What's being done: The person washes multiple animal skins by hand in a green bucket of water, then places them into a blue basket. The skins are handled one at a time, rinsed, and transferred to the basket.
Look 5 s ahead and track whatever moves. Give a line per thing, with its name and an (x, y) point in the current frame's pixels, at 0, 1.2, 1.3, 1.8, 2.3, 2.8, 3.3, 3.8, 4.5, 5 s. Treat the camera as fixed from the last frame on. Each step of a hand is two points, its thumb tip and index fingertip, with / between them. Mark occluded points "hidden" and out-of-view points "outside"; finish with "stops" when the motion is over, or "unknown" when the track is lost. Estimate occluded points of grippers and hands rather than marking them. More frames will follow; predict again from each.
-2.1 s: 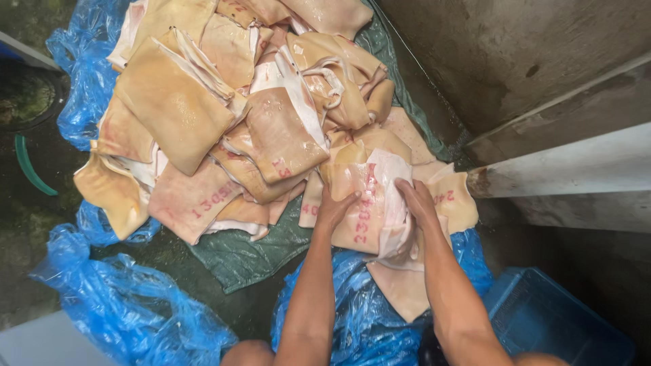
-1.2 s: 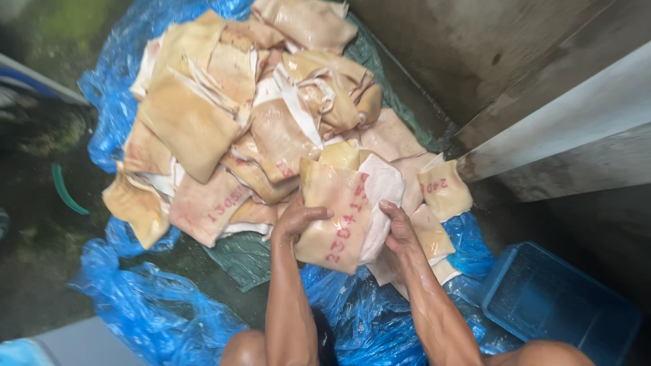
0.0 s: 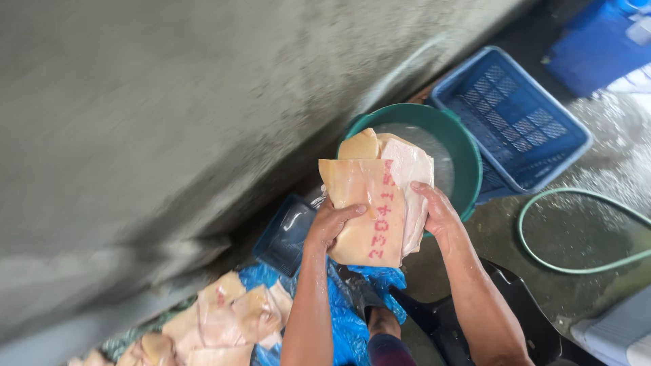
stack of pig skins stamped 230415: (376, 200) (397, 176) (397, 176) hidden hidden hidden hidden hidden hidden hidden
crumpled tan pig skin pieces: (259, 313) (259, 313) (259, 313) (259, 313) (291, 340) (293, 331) outside outside outside outside
pale pig skin stamped 201710: (222, 356) (222, 356) (222, 356) (222, 356) (222, 356) (222, 356) (222, 356) outside outside outside
pink pig skin stamped 750: (219, 323) (219, 323) (219, 323) (219, 323) (219, 323) (219, 323) (219, 323) (261, 338) (264, 334) (291, 329)
left hand: (364, 209)/(356, 186) (373, 202)/(354, 185) (349, 216)/(332, 199) (257, 361)/(241, 364) (272, 362)/outside (289, 340)/(270, 344) outside outside outside outside
right hand: (414, 186)/(406, 180) (391, 192)/(391, 185) (350, 215)/(348, 208) (270, 348)/(273, 330) (293, 324)/(310, 308) (298, 332)/(294, 332) outside (259, 345)/(260, 345) (270, 350)/(267, 344) (297, 330)/(291, 321)

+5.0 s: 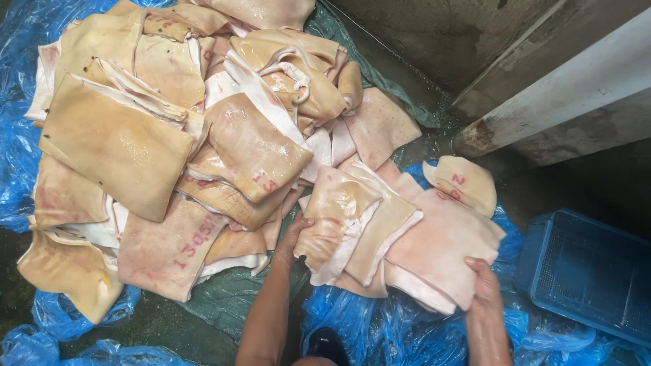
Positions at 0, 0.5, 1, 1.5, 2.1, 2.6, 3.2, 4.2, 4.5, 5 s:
crumpled tan pig skin pieces: (348, 224) (348, 215) (340, 205) (331, 195) (330, 201) hidden hidden hidden hidden hidden
pale pig skin stamped 201710: (361, 283) (351, 276) (355, 279) (359, 283) (353, 285) (359, 282) (367, 288) (355, 294) (353, 306) (351, 299)
pink pig skin stamped 750: (444, 244) (440, 248) (465, 239) (390, 231) (390, 239) (355, 224) (364, 232) (359, 253) (356, 265) (359, 261)
small yellowish pig skin stamped 240: (463, 185) (463, 185) (463, 185) (463, 185) (463, 185) (450, 179) (447, 168) (348, 214) (350, 223) (358, 216)
left hand: (310, 221)/(313, 205) (320, 220)/(306, 203) (318, 218)/(310, 201) (341, 216)/(318, 186) (337, 226)/(300, 195) (312, 227)/(304, 211) (320, 225)/(315, 210) (306, 218)/(304, 201) (308, 220)/(302, 203) (313, 228)/(324, 217)
right hand: (463, 262)/(461, 243) (455, 266)/(450, 253) (460, 259)/(457, 230) (373, 287)/(368, 278) (433, 239)/(421, 237) (473, 189)/(492, 197) (461, 177)/(467, 154) (404, 233)/(395, 228) (408, 244)/(396, 235) (415, 239)/(398, 227)

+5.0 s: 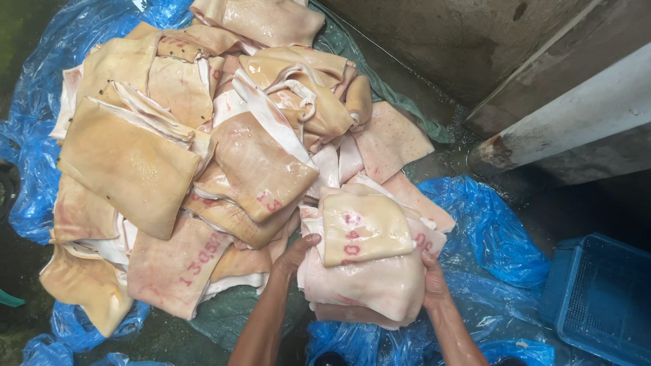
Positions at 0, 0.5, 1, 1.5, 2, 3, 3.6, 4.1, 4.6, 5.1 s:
pale pig skin stamped 201710: (354, 314) (366, 361) hidden hidden hidden hidden hidden hidden hidden hidden
pink pig skin stamped 750: (364, 274) (396, 323) outside hidden hidden hidden hidden hidden hidden hidden
folded tan pig skin stamped 13: (262, 165) (262, 165) (262, 165) (262, 165) (262, 165) (262, 165) (262, 165) (262, 165) (271, 211) (272, 216)
long pink speckled pig skin: (393, 141) (393, 141) (393, 141) (393, 141) (393, 141) (393, 141) (393, 141) (393, 141) (395, 188) (392, 183)
left hand: (317, 237)/(328, 226) (319, 257)/(333, 223) outside/(435, 294) unknown
right hand: (423, 253)/(405, 240) (472, 268)/(442, 241) outside/(608, 351) unknown

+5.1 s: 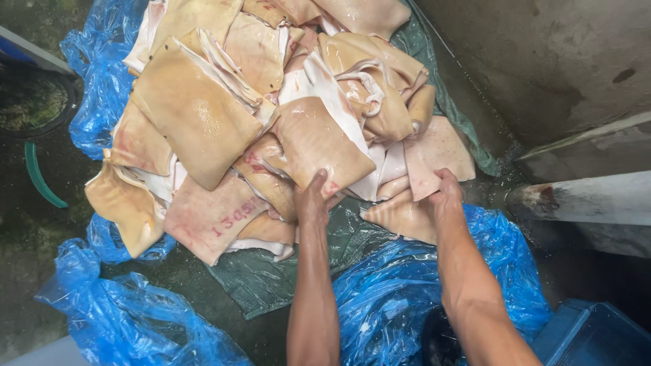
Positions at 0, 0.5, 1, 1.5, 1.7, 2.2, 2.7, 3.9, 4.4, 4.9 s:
folded tan pig skin stamped 13: (323, 142) (365, 233) (359, 220) (363, 218) (363, 217) (378, 236) (354, 211) (412, 234) (420, 262) hidden
long pink speckled pig skin: (437, 155) (453, 184) (388, 226) (407, 228) (410, 222) (446, 200) (383, 235) (380, 239) (378, 264) (374, 289)
folded tan pig skin with white underside: (420, 110) (420, 110) (420, 110) (420, 110) (420, 110) (420, 110) (420, 110) (445, 139) (468, 142) (387, 224)
wrinkled pink pointed pig skin: (404, 216) (404, 216) (404, 216) (404, 216) (404, 216) (404, 216) (404, 216) (404, 216) (415, 207) (427, 199)
left hand: (324, 168)/(314, 161) (372, 274)/(371, 268) (339, 243)/(356, 243) (368, 236)/(359, 230) (366, 237)/(358, 228) (364, 236)/(365, 232) (327, 225)/(361, 224) (370, 240)/(358, 222) (364, 233)/(367, 226) (365, 233)/(354, 217)
right hand: (437, 164)/(430, 162) (465, 192)/(459, 173) (378, 268)/(373, 267) (418, 197)/(423, 183) (419, 208)/(425, 182) (468, 210)/(475, 155) (400, 221)/(401, 193) (453, 148)/(465, 125) (457, 193)/(443, 166) (428, 216)/(434, 217)

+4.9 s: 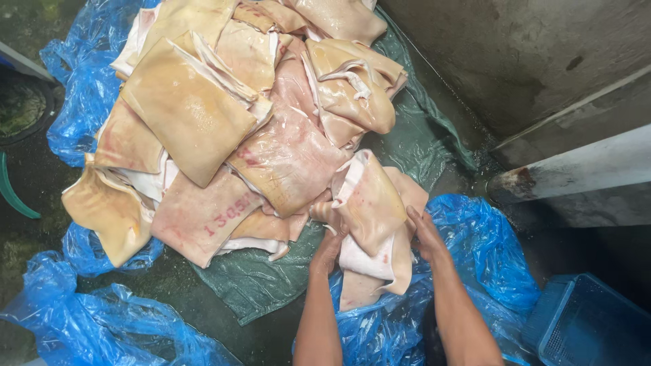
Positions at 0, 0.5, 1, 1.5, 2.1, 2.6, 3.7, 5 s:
long pink speckled pig skin: (361, 285) (361, 301) hidden hidden outside outside outside hidden
folded tan pig skin with white underside: (372, 219) (375, 227) (454, 255) hidden hidden hidden hidden hidden
wrinkled pink pointed pig skin: (409, 193) (411, 201) (458, 215) hidden hidden hidden outside outside
left hand: (352, 228)/(339, 214) (358, 238)/(335, 217) (365, 282)/(331, 231) outside unknown
right hand: (410, 209)/(416, 210) (405, 217)/(390, 219) (413, 264)/(405, 233) outside unknown

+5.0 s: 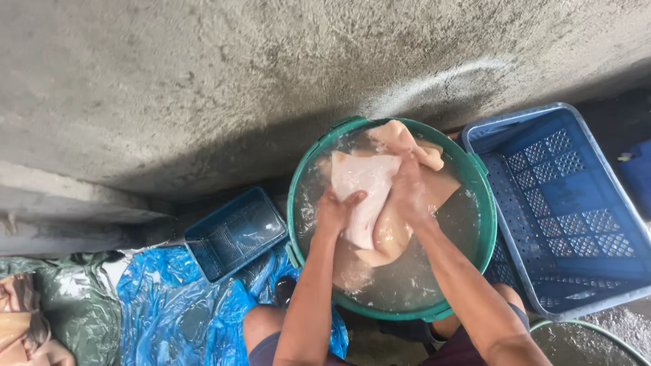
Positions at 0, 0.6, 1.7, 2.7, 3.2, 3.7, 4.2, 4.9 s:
folded tan pig skin with white underside: (374, 201) (382, 208) (373, 193) (354, 190) (360, 192) (334, 177) (344, 186) (374, 195)
left hand: (364, 194)/(342, 190) (348, 196)/(343, 194) (338, 190)/(330, 186) (354, 197)/(347, 196) (326, 192)/(321, 185) (270, 160)/(288, 145) (342, 196)/(334, 186) (375, 188)/(353, 183)
right hand: (392, 175)/(394, 155) (371, 192)/(395, 161) (351, 193)/(354, 162) (377, 180)/(386, 152) (372, 213)/(376, 175) (377, 205)/(393, 170) (363, 202)/(366, 173) (353, 247)/(371, 201)

